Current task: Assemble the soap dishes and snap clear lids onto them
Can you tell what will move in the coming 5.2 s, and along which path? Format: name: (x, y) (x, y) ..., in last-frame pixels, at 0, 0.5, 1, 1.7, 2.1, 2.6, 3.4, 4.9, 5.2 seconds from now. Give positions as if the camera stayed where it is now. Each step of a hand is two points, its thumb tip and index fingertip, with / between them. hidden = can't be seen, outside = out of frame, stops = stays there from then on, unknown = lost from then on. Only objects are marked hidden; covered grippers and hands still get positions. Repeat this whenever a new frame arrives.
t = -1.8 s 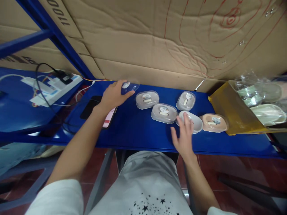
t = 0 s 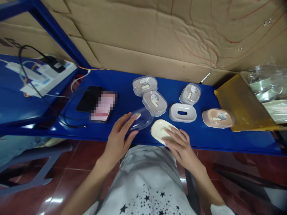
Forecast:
clear lid with sticker: (155, 102) (155, 102) (155, 102) (155, 102) (155, 102) (155, 102) (155, 102) (155, 102) (171, 81)
grey slotted soap tray: (155, 104) (155, 104) (155, 104) (155, 104) (155, 104) (155, 104) (155, 104) (155, 104) (171, 82)
clear lid with sticker: (191, 94) (191, 94) (191, 94) (191, 94) (191, 94) (191, 94) (191, 94) (191, 94) (186, 89)
clear lid with sticker: (140, 119) (138, 120) (139, 119) (155, 128) (153, 129) (137, 118) (169, 101) (157, 107) (157, 107)
grey slotted soap tray: (183, 113) (185, 115) (161, 128) (157, 130) (157, 130) (140, 120) (168, 103) (174, 105) (174, 119)
cream soap dish base: (163, 131) (170, 120) stops
clear lid with sticker: (218, 117) (218, 117) (218, 117) (218, 117) (218, 117) (218, 117) (206, 102) (210, 91) (213, 90)
peach slotted soap tray: (217, 119) (217, 119) (217, 119) (217, 119) (217, 119) (217, 119) (204, 105) hidden (221, 110)
left hand: (137, 130)/(138, 116) (134, 131)/(134, 118) (142, 131)/(142, 117) (154, 140)/(160, 129) (155, 140)/(159, 130) (140, 128)/(140, 118) (167, 109)/(167, 97) (165, 103)/(172, 101) (166, 86)/(171, 75)
right hand: (168, 146)/(161, 141) (187, 126)/(186, 120) (165, 141)/(160, 134) (167, 141)/(167, 131) (167, 142)/(166, 133) (188, 129)/(189, 118) (202, 98)/(207, 97) (208, 93)/(212, 88) (175, 93)/(184, 84)

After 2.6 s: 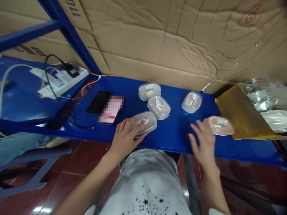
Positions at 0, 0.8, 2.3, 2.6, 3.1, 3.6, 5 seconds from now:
clear lid with sticker: (159, 106) (159, 106) (159, 106) (174, 89) (174, 93) (175, 90) (175, 83)
grey slotted soap tray: (159, 107) (159, 107) (159, 107) (174, 90) (174, 95) (175, 93) (183, 96)
clear lid with sticker: (192, 101) (192, 101) (192, 101) (189, 96) (208, 87) (203, 95) hidden
grey slotted soap tray: (191, 103) (191, 103) (191, 103) (191, 103) (191, 103) (189, 100) (198, 92)
clear lid with sticker: (144, 121) (172, 107) (160, 111) stops
grey slotted soap tray: (144, 124) (172, 109) (181, 112) (178, 128) stops
clear lid with sticker: (220, 124) (208, 109) (209, 99) stops
peach slotted soap tray: (219, 126) (205, 112) hidden (219, 118) stops
left hand: (144, 131)/(145, 122) (170, 114)/(170, 103) (168, 108)/(175, 107) (169, 93)/(174, 83) (170, 93)/(174, 90) (172, 98)/(172, 97) (180, 97)/(178, 97)
right hand: (190, 134)/(190, 123) (203, 106)/(208, 105) (208, 101)/(212, 96) (178, 100)/(186, 92) (201, 96)/(197, 92) (182, 101)/(183, 101) (202, 93)/(199, 92)

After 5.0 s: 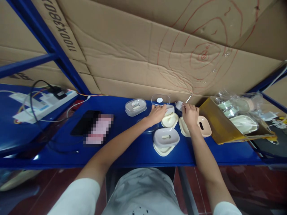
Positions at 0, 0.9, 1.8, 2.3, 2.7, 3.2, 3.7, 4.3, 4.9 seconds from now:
grey slotted soap tray: (169, 110) (162, 113) (166, 108) stops
grey slotted soap tray: (135, 108) (143, 108) (149, 115) (151, 112) (153, 114) (153, 116) (153, 117) (151, 111) (139, 105)
left hand: (167, 111)/(166, 111) (142, 105)/(141, 100) (144, 109)/(143, 105) (155, 114)/(154, 111) (155, 111)/(155, 114) (155, 111)/(156, 113) (158, 114)/(159, 116) (153, 108)/(155, 108) (139, 109)/(141, 104)
right hand: (185, 106)/(183, 105) (171, 114)/(166, 111) (163, 115)/(158, 115) (162, 116)/(158, 116) (162, 114)/(161, 109) (161, 115)/(160, 113) (161, 117)/(160, 113) (159, 120)/(158, 108) (160, 124)/(158, 121)

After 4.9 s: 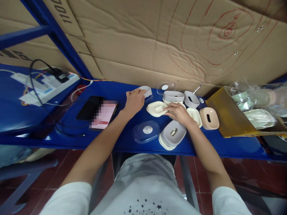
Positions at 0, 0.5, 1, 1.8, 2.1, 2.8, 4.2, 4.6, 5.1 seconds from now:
grey slotted soap tray: (174, 97) (174, 97) (181, 95) (192, 95) (186, 98) stops
clear lid with sticker: (146, 131) (149, 129) (142, 120) (142, 120) (142, 120) (142, 120) (142, 120) (137, 115) (143, 129)
grey slotted soap tray: (174, 133) (174, 133) (176, 131) (152, 116) (153, 115) (155, 110) (151, 138) (135, 140) (144, 132)
cream soap dish base: (168, 145) (168, 145) (168, 145) (168, 145) (168, 145) (172, 134) (151, 137) (134, 140) hidden
left hand: (144, 96)/(146, 92) (151, 143)/(154, 130) (171, 151)/(173, 133) (148, 131)/(146, 117) (150, 130)/(146, 115) (163, 148)/(165, 136) (144, 150)/(149, 139) (131, 153)/(132, 141) (140, 142)/(139, 126)
right hand: (165, 114)/(163, 111) (195, 104)/(191, 99) (182, 104)/(182, 100) (192, 100)/(191, 94) (174, 111)/(172, 105) (174, 115)/(167, 109) (160, 140)/(155, 137) (147, 122)/(143, 115) (156, 138)/(150, 134)

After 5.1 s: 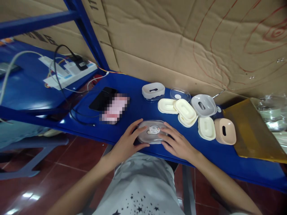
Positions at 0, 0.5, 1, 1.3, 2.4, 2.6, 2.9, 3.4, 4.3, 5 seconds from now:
clear lid with sticker: (180, 96) (180, 96) (180, 96) (180, 96) (180, 96) (180, 96) (180, 96) (180, 96) (186, 98) (165, 137)
grey slotted soap tray: (203, 105) (203, 105) (203, 105) (203, 105) (203, 105) (188, 113) (163, 137) (163, 140) (162, 139) (165, 140)
cream soap dish base: (185, 109) (185, 109) (185, 109) (184, 107) (166, 138) (163, 138) (162, 139) (162, 140) (162, 139) hidden
clear lid with sticker: (152, 131) (153, 133) (153, 132) (149, 124) (144, 111) stops
grey slotted soap tray: (152, 134) (154, 135) (153, 135) (149, 126) (144, 112) stops
left hand: (146, 143)/(148, 127) (148, 145)/(149, 124) (149, 146)/(151, 125) (146, 134)/(145, 117) (156, 148)/(160, 144) (153, 147)/(157, 138) (154, 148)/(159, 139) (154, 149)/(158, 142) (153, 148)/(159, 136) (154, 140)/(162, 127)
right hand: (163, 142)/(158, 136) (160, 148)/(159, 136) (161, 146)/(157, 133) (174, 126)/(176, 111) (199, 117)/(200, 110) (190, 127)/(187, 120) (170, 153)/(164, 147) (165, 155)/(164, 149) (200, 103)/(194, 103) (168, 154)/(171, 132)

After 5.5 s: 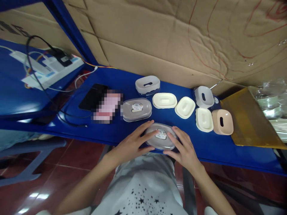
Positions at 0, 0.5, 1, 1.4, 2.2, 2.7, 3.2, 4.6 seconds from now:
clear lid with sticker: (161, 136) (159, 134) (150, 125) (145, 120) stops
grey slotted soap tray: (161, 137) (159, 136) (150, 127) (145, 122) stops
clear lid with sticker: hidden hidden hidden hidden (204, 99) (204, 99) (207, 110) (167, 141)
grey slotted soap tray: (204, 97) (204, 97) (204, 97) (204, 97) (196, 136) (179, 142) (169, 142) (167, 145)
cream soap dish base: (204, 119) (204, 119) (206, 120) (195, 131) (192, 143) (186, 146) (175, 144) hidden
left hand: (153, 147)/(160, 131) (153, 144)/(158, 132) (146, 136)/(147, 125) (156, 142)/(168, 137) (177, 143)/(180, 138) (170, 149)/(171, 144) (160, 153)/(163, 141) (161, 155)/(164, 137)
right hand: (165, 150)/(168, 134) (166, 148)/(167, 132) (194, 126)/(200, 116) (200, 131)/(197, 123) (200, 153)/(198, 144) (201, 131)/(198, 123) (220, 117)/(210, 111) (169, 157)/(165, 144)

